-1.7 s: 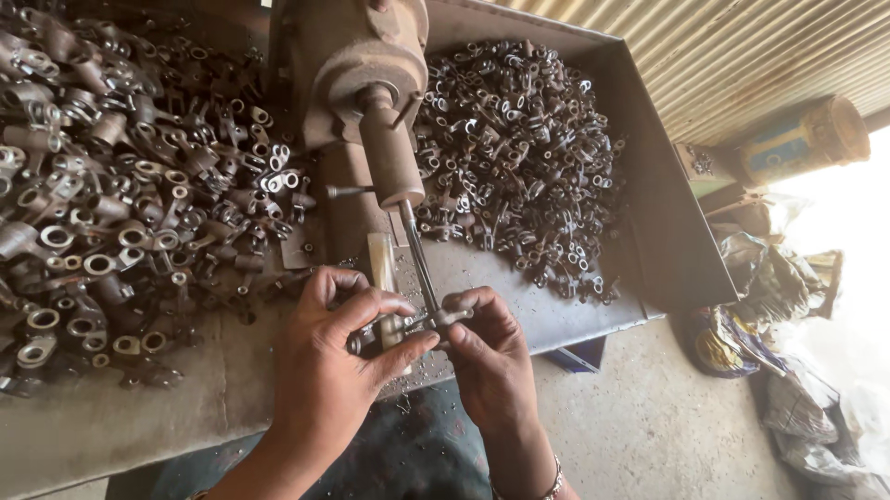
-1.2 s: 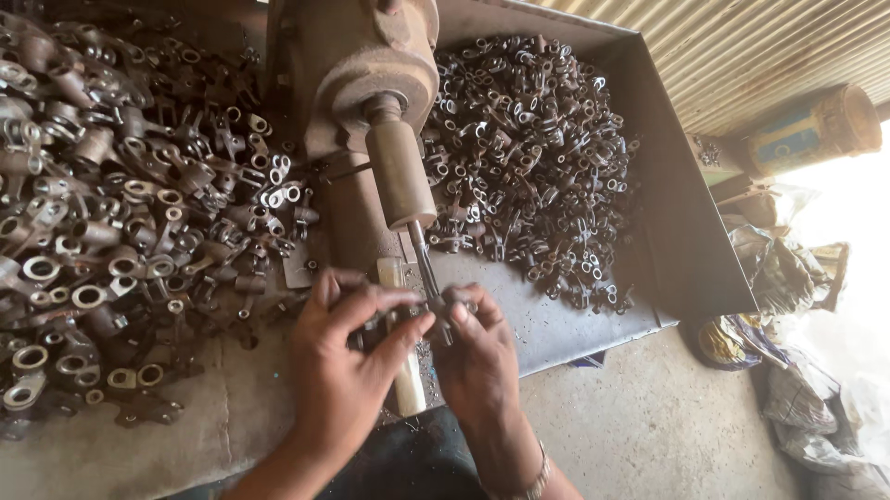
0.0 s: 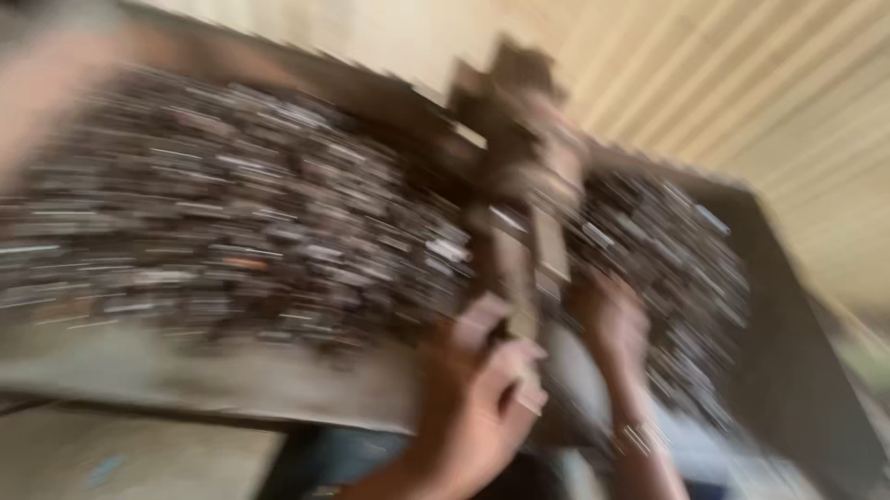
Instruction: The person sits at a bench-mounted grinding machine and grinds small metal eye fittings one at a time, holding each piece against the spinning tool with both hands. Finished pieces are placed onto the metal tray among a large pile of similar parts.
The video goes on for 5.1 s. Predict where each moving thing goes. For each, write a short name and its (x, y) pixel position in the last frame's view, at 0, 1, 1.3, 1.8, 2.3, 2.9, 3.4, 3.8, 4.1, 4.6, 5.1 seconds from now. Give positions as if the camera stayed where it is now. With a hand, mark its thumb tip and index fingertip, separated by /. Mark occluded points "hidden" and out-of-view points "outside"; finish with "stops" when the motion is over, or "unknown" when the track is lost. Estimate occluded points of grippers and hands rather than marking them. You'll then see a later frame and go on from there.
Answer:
small metal eye fitting: hidden hidden (556, 374) (535, 371) (522, 417) hidden hidden hidden hidden hidden hidden
small metal eye fitting: hidden hidden hidden hidden hidden (575, 374) (546, 399) (529, 400) (522, 362) (483, 397) hidden
left hand: (534, 386)/(528, 351) (584, 346)/(568, 323) (554, 374)/(543, 360) (528, 364)/(516, 362) (517, 404)/(508, 390) (462, 358)/(462, 329) (528, 404)/(520, 375) (515, 398)/(506, 385) (507, 362)/(501, 350) (475, 378)/(482, 374) (501, 414)/(494, 390)

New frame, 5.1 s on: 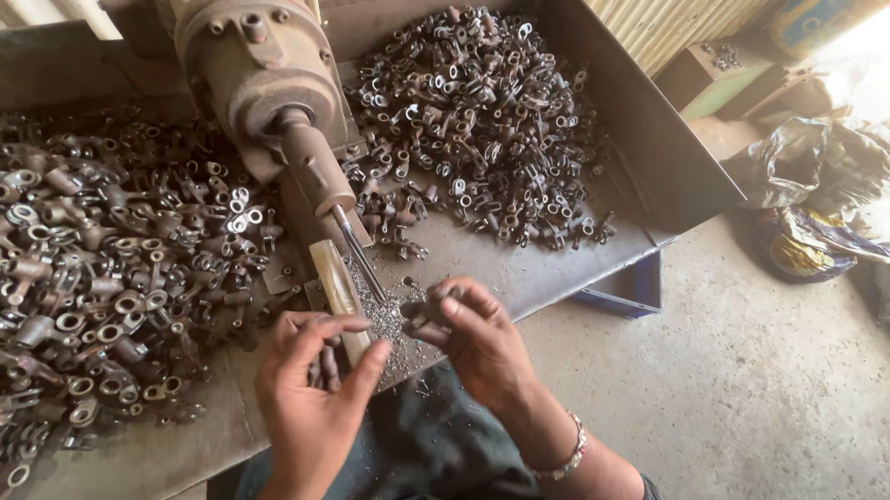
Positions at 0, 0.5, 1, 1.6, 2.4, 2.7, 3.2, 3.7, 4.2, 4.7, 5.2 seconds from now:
small metal eye fitting: (427, 311) (392, 303) (380, 287) (287, 405) hidden hidden hidden hidden hidden hidden hidden
small metal eye fitting: hidden hidden hidden (422, 257) (393, 308) (378, 278) (410, 335) hidden hidden hidden hidden
small metal eye fitting: hidden hidden hidden hidden hidden hidden hidden hidden hidden (420, 311) (394, 300)
left hand: (374, 349)/(357, 331) (376, 309)/(363, 302) (368, 298)/(353, 289) (266, 345)/(274, 342) (378, 316)/(364, 303) (365, 280)/(356, 271) (381, 316)/(356, 318) (275, 314)/(240, 288) (395, 364)/(391, 345) (405, 328)/(381, 291) (383, 314)/(367, 307)
right hand: (447, 303)/(443, 297) (409, 295)/(412, 292) (399, 276)/(400, 279) (415, 271)/(418, 238) (409, 295)/(412, 292) (399, 265)/(401, 265) (437, 325)/(434, 310) (391, 229)/(380, 195) (443, 229)/(446, 214) (439, 315)/(428, 293) (412, 297)/(414, 283)

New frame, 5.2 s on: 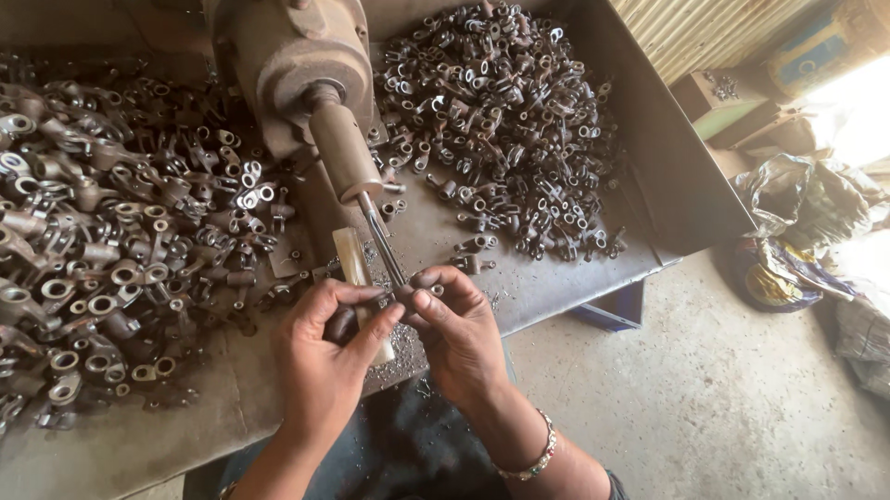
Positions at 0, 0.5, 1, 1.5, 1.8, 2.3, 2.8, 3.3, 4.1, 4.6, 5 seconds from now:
small metal eye fitting: (406, 297) (396, 270) (288, 355) hidden hidden hidden hidden hidden hidden hidden hidden
small metal eye fitting: (471, 264) (471, 264) (470, 262) (451, 294) (408, 312) (411, 314) (384, 255) (260, 348) hidden hidden hidden
small metal eye fitting: hidden hidden hidden hidden hidden hidden hidden (458, 230) (407, 323) (394, 319) (373, 248)
left hand: (395, 311)/(378, 302) (383, 271)/(376, 267) (244, 320)/(269, 320) (369, 333)/(360, 319) (398, 323)/(380, 301) (395, 331)/(377, 316) (373, 266)/(362, 256) (218, 302)/(254, 312) (391, 337)/(373, 315) (380, 325)/(366, 306) (355, 258)/(348, 241)
right hand: (423, 296)/(426, 282) (413, 259)/(414, 263) (465, 275)/(476, 244) (446, 307)/(458, 280) (412, 336)/(419, 306) (425, 319)/(432, 308) (401, 255)/(406, 251) (444, 243)/(459, 219) (430, 313)/(430, 309) (411, 310)/(419, 306) (396, 245)/(398, 245)

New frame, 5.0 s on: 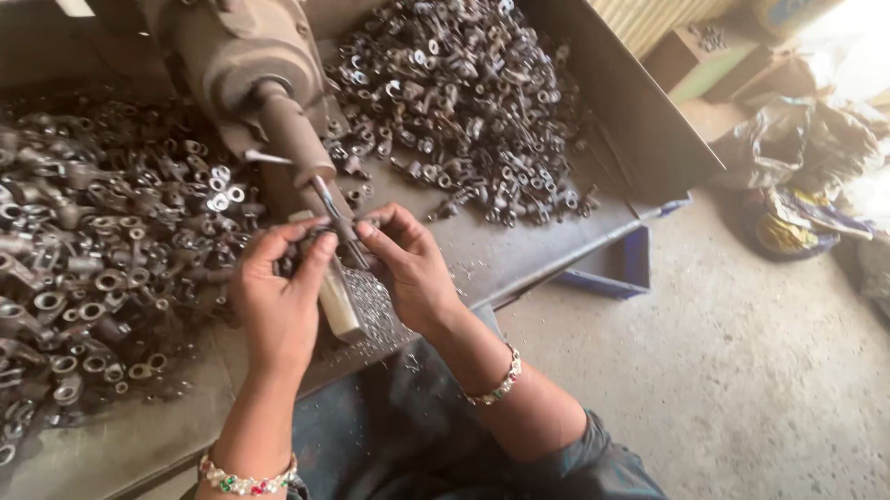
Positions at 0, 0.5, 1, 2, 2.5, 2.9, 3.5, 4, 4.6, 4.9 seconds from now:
small metal eye fitting: (345, 233) (230, 343) hidden hidden hidden hidden hidden hidden hidden hidden
small metal eye fitting: hidden hidden (392, 302) (385, 274) (387, 322) hidden hidden hidden hidden hidden
small metal eye fitting: hidden hidden hidden hidden hidden hidden hidden hidden (425, 248) (396, 278)
left hand: (327, 243)/(318, 229) (222, 314)/(246, 314) (357, 321)/(329, 286) (373, 283)/(346, 273) (370, 334)/(347, 312) (96, 308)/(26, 287) (149, 352)/(73, 310) (107, 386)/(33, 360) (340, 321)/(319, 294) (380, 293)/(356, 269)
right hand: (367, 228)/(370, 228) (456, 232)/(430, 210) (412, 300)/(403, 282) (403, 271)/(412, 261) (393, 306)/(403, 301) (367, 235)/(362, 173) (315, 206)/(304, 146) (365, 227)/(368, 198) (427, 264)/(420, 237) (410, 295)/(412, 267)

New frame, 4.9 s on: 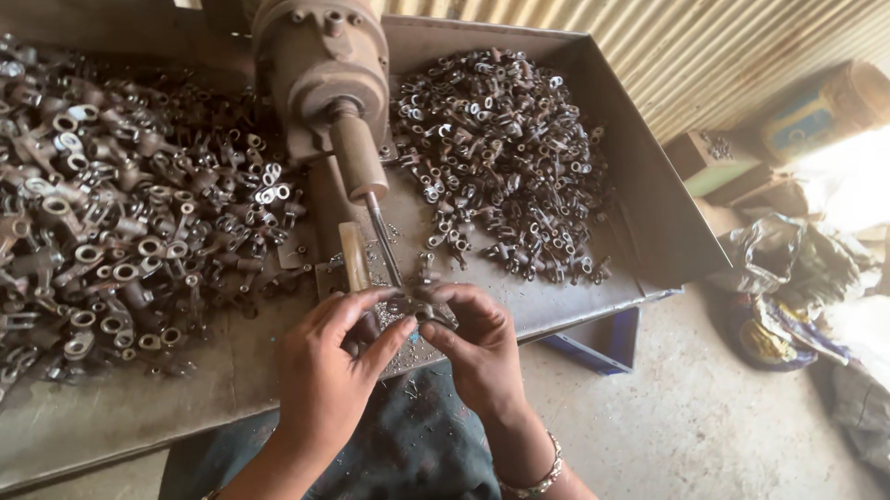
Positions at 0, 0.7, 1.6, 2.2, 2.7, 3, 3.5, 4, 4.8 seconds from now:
small metal eye fitting: hidden hidden hidden (443, 277) (490, 303) (523, 332) (557, 374) (593, 398) hidden
small metal eye fitting: hidden hidden hidden hidden hidden (249, 242) hidden hidden (419, 269)
left hand: (406, 319)/(388, 293) (407, 313)/(398, 298) (389, 350)/(380, 320) (385, 359)/(386, 339) (313, 240)/(292, 225) (268, 230)/(240, 224) (436, 230)/(427, 213) (416, 210)/(414, 217) (441, 272)/(422, 269)
right hand: (428, 328)/(436, 301) (446, 306)/(442, 293) (445, 256)/(450, 241) (431, 282)/(441, 259) (488, 312)/(497, 292) (520, 338)/(526, 320) (552, 381)/(560, 363) (598, 390)/(601, 372) (519, 207)/(519, 206)

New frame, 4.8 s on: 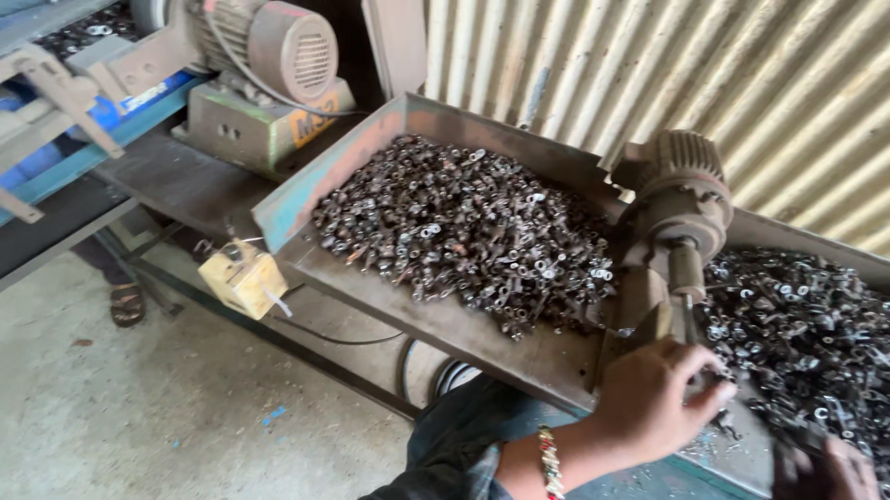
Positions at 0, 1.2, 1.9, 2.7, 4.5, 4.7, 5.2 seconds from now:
small metal eye fitting: hidden hidden hidden hidden (699, 412) (672, 429) hidden
left hand: (734, 388)/(713, 381) (700, 346)/(691, 338) (636, 316)/(643, 330) (657, 400)/(650, 385) (528, 376)/(527, 381) (542, 403)/(543, 396) (644, 375)/(634, 345)
right hand: (814, 414)/(813, 413) (698, 353)/(700, 354) (731, 402)/(755, 399) (685, 413)/(682, 420) (696, 422)/(703, 402) (697, 425)/(679, 420) (631, 385)/(622, 418)

